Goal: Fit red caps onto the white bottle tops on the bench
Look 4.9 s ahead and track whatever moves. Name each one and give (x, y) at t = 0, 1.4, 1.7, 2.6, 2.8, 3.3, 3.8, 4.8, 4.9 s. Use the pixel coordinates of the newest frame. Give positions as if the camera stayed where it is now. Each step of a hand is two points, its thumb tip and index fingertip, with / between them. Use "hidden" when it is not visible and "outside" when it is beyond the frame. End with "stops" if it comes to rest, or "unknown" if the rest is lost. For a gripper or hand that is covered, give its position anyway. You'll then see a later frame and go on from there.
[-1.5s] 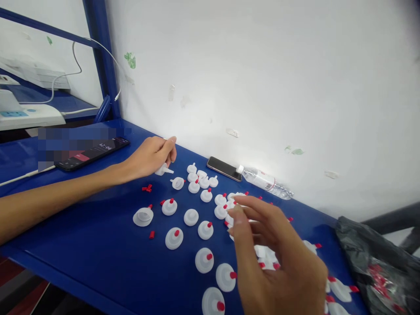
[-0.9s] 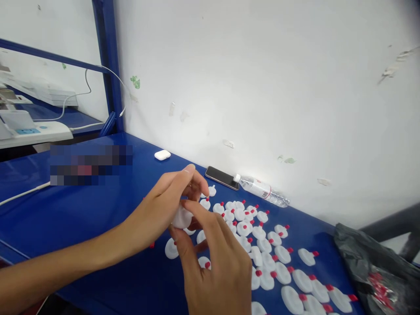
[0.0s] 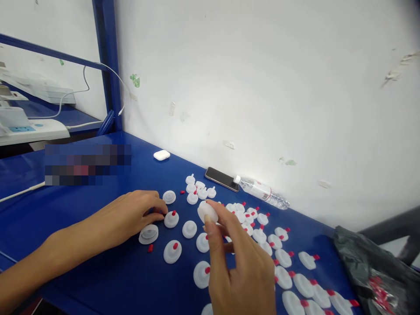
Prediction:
white bottle top: (207, 212) (163, 250) (172, 241) (183, 230) (183, 231) (174, 245) (167, 265) stops
small red cap: hidden hidden hidden (185, 206) (186, 206) (181, 218) (183, 237) (173, 244) (172, 245)
left hand: (163, 213)/(165, 220) (183, 223)/(185, 225) (184, 213)/(180, 218) (179, 245)/(189, 198) (176, 247)/(189, 201) (170, 251)/(185, 214) (166, 279)/(186, 237) (180, 245)/(191, 243) (179, 244)/(190, 246)
right hand: (214, 223)/(205, 204) (187, 242)/(162, 233) (192, 238)/(174, 227) (202, 231)/(184, 217) (200, 233)/(187, 221) (170, 249)/(192, 201) (142, 282)/(179, 213) (151, 267)/(169, 216) (151, 267)/(170, 215)

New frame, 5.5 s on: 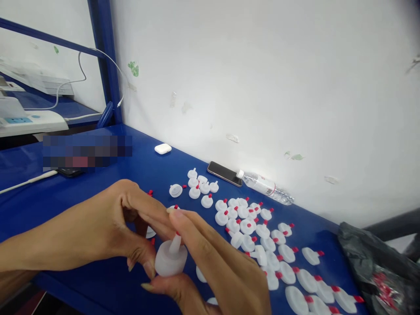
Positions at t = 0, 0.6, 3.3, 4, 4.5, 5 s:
white bottle top: (171, 258) (186, 225) hidden hidden hidden hidden
small red cap: (180, 223) (185, 208) hidden hidden hidden hidden
white bottle top with red cap: (150, 233) hidden (150, 210) (135, 199) (148, 212) (154, 223)
small red cap: (152, 239) (152, 239) (152, 239) hidden hidden (198, 221)
left hand: (163, 269)/(189, 251) (183, 218)/(193, 207) (147, 213)/(167, 201) (130, 201)/(155, 194) (153, 218)/(163, 204) (148, 231)/(163, 227)
right hand: (147, 272)/(171, 211) (176, 237)/(194, 196) unknown

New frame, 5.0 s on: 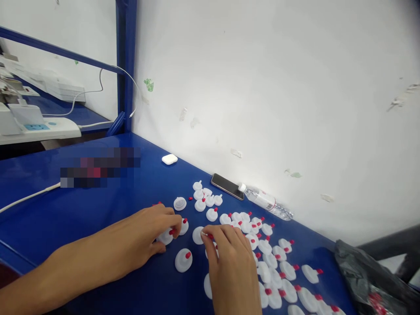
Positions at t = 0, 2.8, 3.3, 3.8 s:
left hand: (160, 243)/(175, 240) (169, 211)/(175, 196) (158, 207)/(166, 208) (161, 204)/(161, 212)

